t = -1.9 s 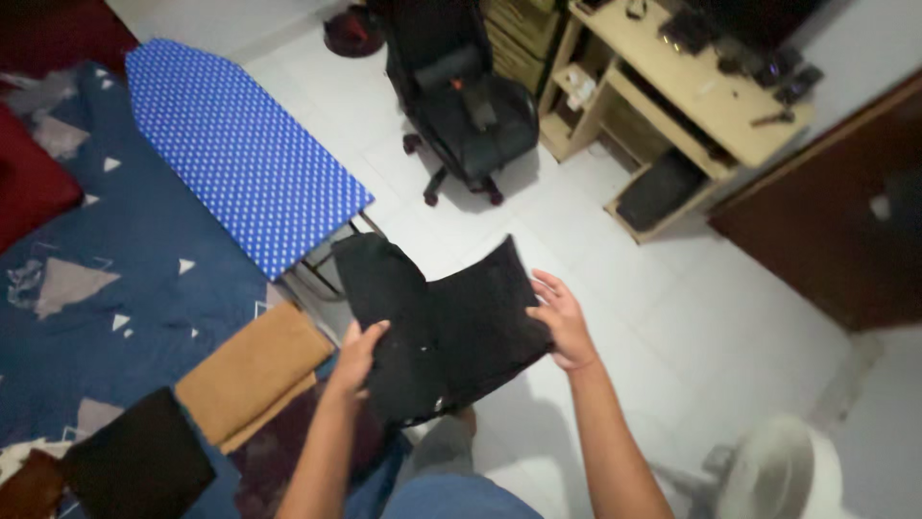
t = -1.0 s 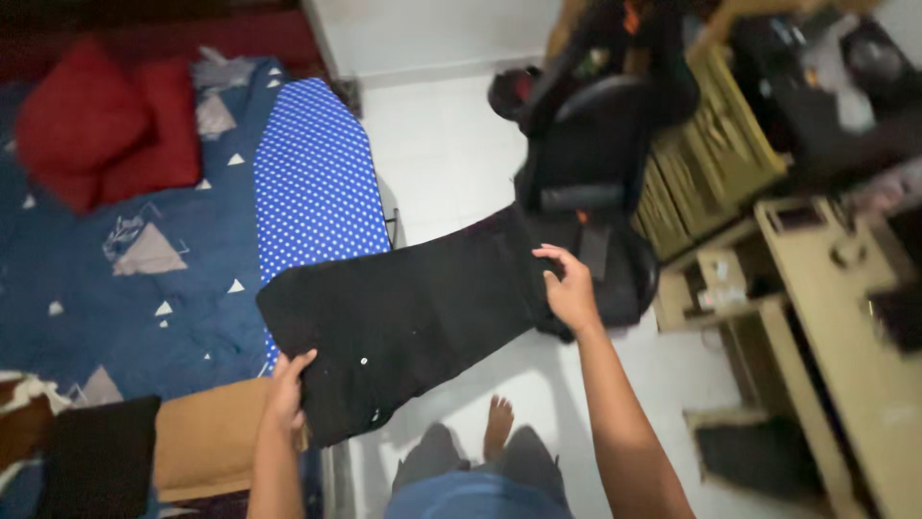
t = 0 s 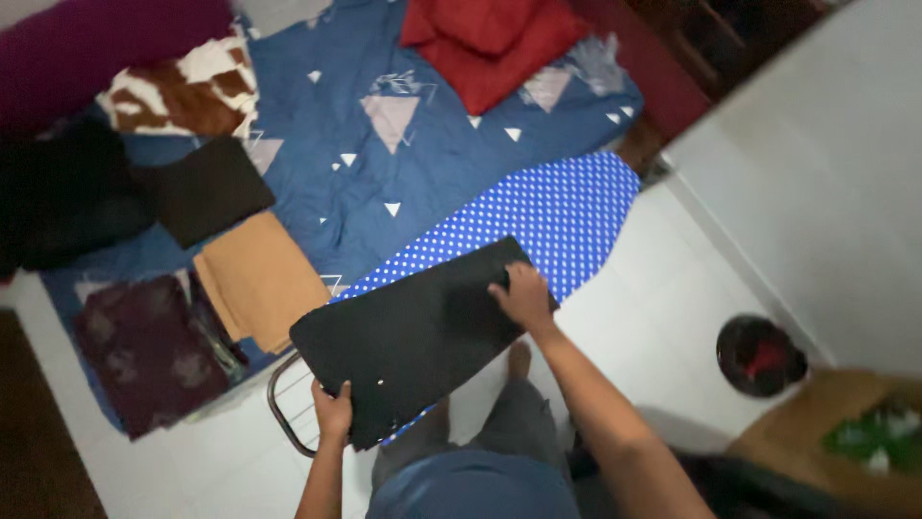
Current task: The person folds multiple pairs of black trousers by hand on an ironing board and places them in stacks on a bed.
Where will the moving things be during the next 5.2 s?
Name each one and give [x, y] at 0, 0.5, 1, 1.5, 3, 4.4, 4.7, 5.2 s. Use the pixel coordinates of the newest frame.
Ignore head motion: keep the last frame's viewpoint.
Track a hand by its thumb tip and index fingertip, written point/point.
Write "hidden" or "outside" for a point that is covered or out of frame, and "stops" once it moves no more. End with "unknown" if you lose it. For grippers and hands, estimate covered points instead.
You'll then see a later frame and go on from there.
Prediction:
black trousers with small white button: [415, 337] [431, 344] [496, 295] [506, 283] [481, 292] [483, 291] stops
left hand: [348, 377]/[323, 367] [434, 382]/[409, 364] [460, 369]/[420, 359] [459, 359]/[413, 357] [476, 366]/[461, 363] [476, 375]/[462, 366] [471, 373]/[458, 365] [493, 347]/[466, 341]
right hand: [492, 289]/[509, 267] [483, 311]/[492, 288] [628, 153]/[633, 137] [657, 149]/[666, 137] [601, 237]/[599, 235] [632, 184]/[645, 195] [650, 182]/[645, 181] [649, 193]/[629, 189]

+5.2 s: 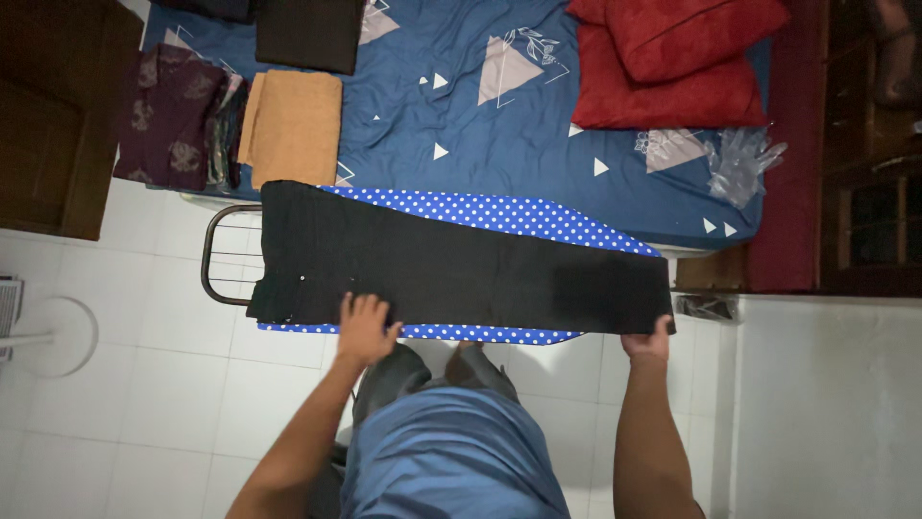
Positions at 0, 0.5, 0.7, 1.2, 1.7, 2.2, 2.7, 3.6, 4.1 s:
black trousers with small white button: [439, 272] [442, 281] [442, 282] [453, 290] [438, 311] [355, 299] [310, 292] [311, 274] [313, 274]
left hand: [399, 325]/[383, 302] [533, 310]/[533, 275] [541, 299]/[536, 262] [527, 302]/[515, 263] [351, 323]/[337, 311] [245, 343]/[235, 337] [232, 297]/[210, 274] [265, 286]/[249, 258] [289, 307]/[274, 273]
right hand: [668, 306]/[652, 288] [672, 324]/[657, 303] [680, 325]/[667, 307] [703, 317]/[695, 290] [608, 304]/[638, 294] [390, 294]/[431, 289] [307, 316]/[322, 295] [421, 333]/[432, 305] [418, 261]/[435, 238]

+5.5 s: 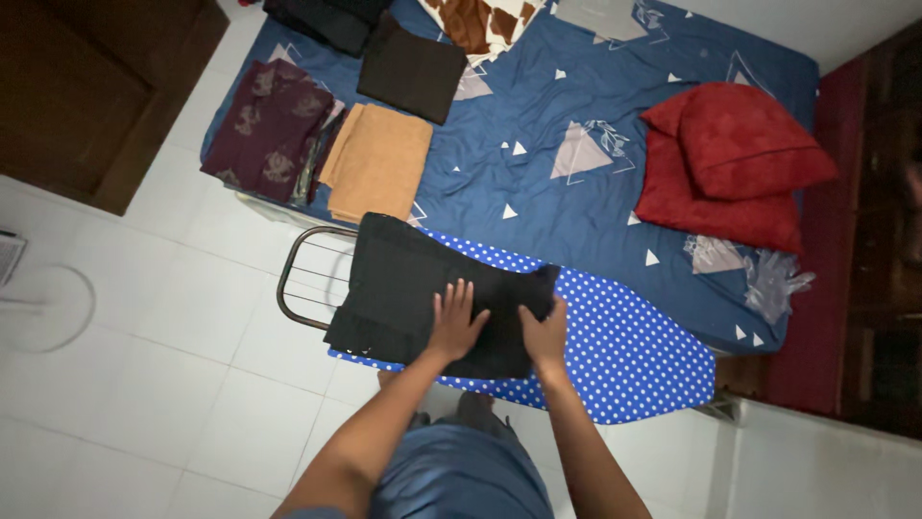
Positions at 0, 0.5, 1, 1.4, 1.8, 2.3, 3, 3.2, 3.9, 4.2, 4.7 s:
black trousers with small white button: [439, 303] [414, 293] [378, 286] [381, 286] [391, 308] [401, 353] [279, 355] [226, 364] [136, 242] [72, 119] [75, 20]
left hand: [486, 315]/[467, 283] [384, 282]/[392, 270] [341, 295]/[325, 262] [337, 290]/[318, 264] [355, 307]/[350, 312] [359, 360]/[359, 337] [207, 386]/[210, 338] [127, 398]/[152, 343] [31, 243]/[61, 212] outside/[10, 93] [16, 14]/outside
right hand: [522, 306]/[542, 292] [387, 290]/[395, 262] [377, 317]/[395, 285] [413, 287]/[449, 282] [413, 319]/[426, 300] [438, 353]/[445, 335] [324, 328]/[279, 335] [235, 324]/[200, 330] [130, 198]/[123, 203] [102, 68]/[146, 65] [69, 4]/outside

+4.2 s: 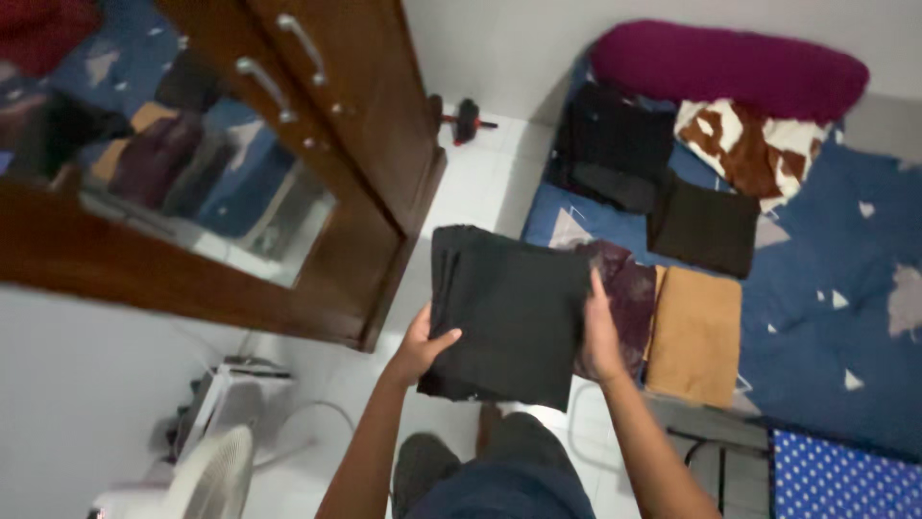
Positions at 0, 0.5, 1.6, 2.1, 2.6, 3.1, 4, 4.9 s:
black trousers with small white button: [507, 317] [502, 256] [593, 223] [626, 225] [602, 225] [646, 224] [656, 216] [656, 216]
black trousers with blue-buttoned flap pocket: [617, 140] [617, 140] [617, 140] [617, 140] [617, 140] [617, 140] [565, 108] [561, 104]
left hand: [457, 330]/[452, 295] [454, 221]/[456, 193] [585, 99]/[602, 81] [639, 95]/[665, 83] [634, 95]/[661, 87] [669, 87]/[701, 69] [561, 66]/[573, 50] [554, 50]/[565, 48]
right hand: [606, 291]/[589, 266] [522, 216]/[562, 186] [628, 145]/[665, 163] [666, 137]/[694, 164] [656, 138]/[680, 165] [691, 142]/[718, 165] [585, 97]/[601, 120] [576, 70]/[587, 84]

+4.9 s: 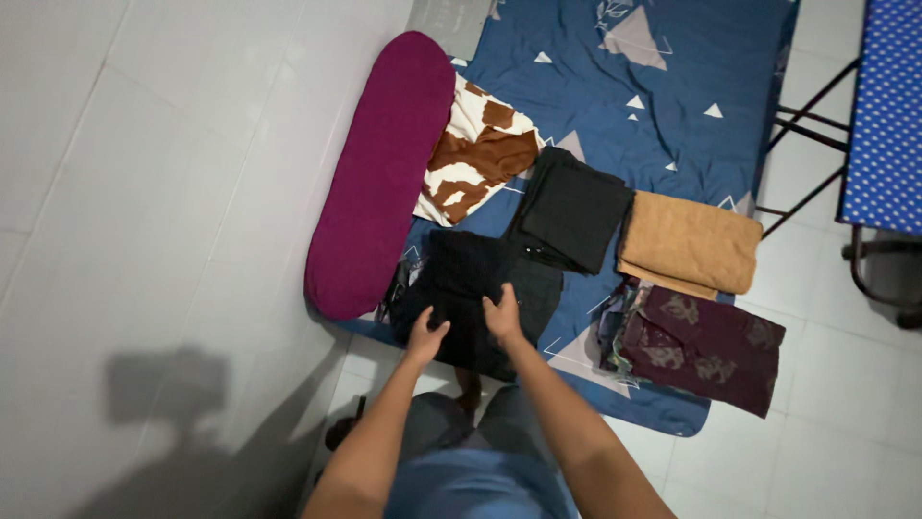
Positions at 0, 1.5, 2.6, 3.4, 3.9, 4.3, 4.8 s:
black trousers with blue-buttoned flap pocket: [464, 296] [583, 315] [751, 446] [852, 459] outside outside outside
left hand: [454, 318]/[437, 298] [645, 360]/[615, 292] [633, 396]/[649, 399] [777, 462]/[786, 436] [867, 423]/[883, 425] outside outside
right hand: [482, 293]/[497, 281] [635, 331]/[592, 279] [846, 488]/[793, 405] outside outside outside outside

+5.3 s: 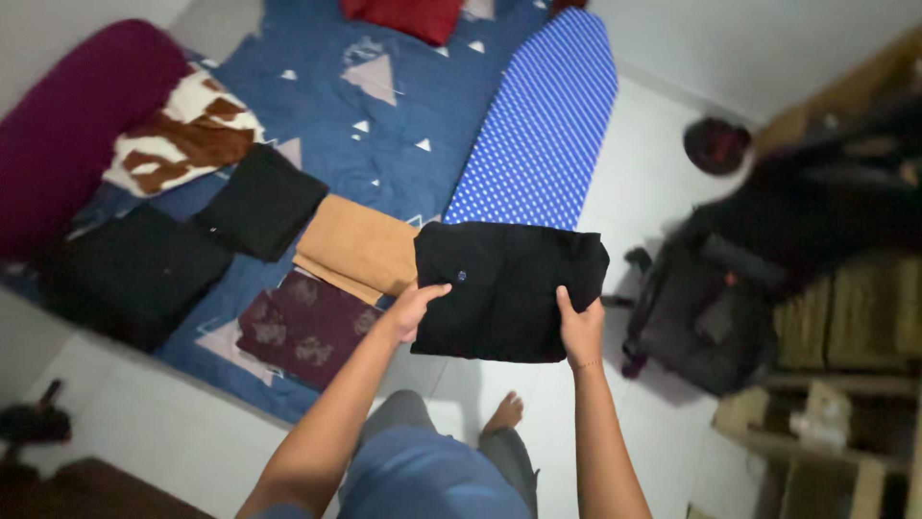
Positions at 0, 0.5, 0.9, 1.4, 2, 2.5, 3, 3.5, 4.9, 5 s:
black trousers with blue-buttoned flap pocket: [507, 291] [507, 229] [517, 184] [517, 167] [531, 140] [541, 135] [527, 113] [555, 82] [548, 28] [537, 79]
left hand: [447, 289]/[455, 277] [460, 251]/[457, 236] [480, 215]/[474, 208] [492, 203]/[467, 202] [533, 126]/[513, 99] [532, 116]/[503, 107] [497, 172]/[483, 168] [526, 128]/[489, 91] [435, 62]/[427, 48] [426, 138]/[417, 126]
right hand: [560, 288]/[567, 279] [551, 190]/[550, 178] [552, 137]/[553, 126] [536, 112]/[530, 108] [537, 117]/[517, 108] [532, 115]/[529, 101] [543, 36]/[545, 23] outside [601, 71]/[593, 65] [582, 127]/[568, 123]

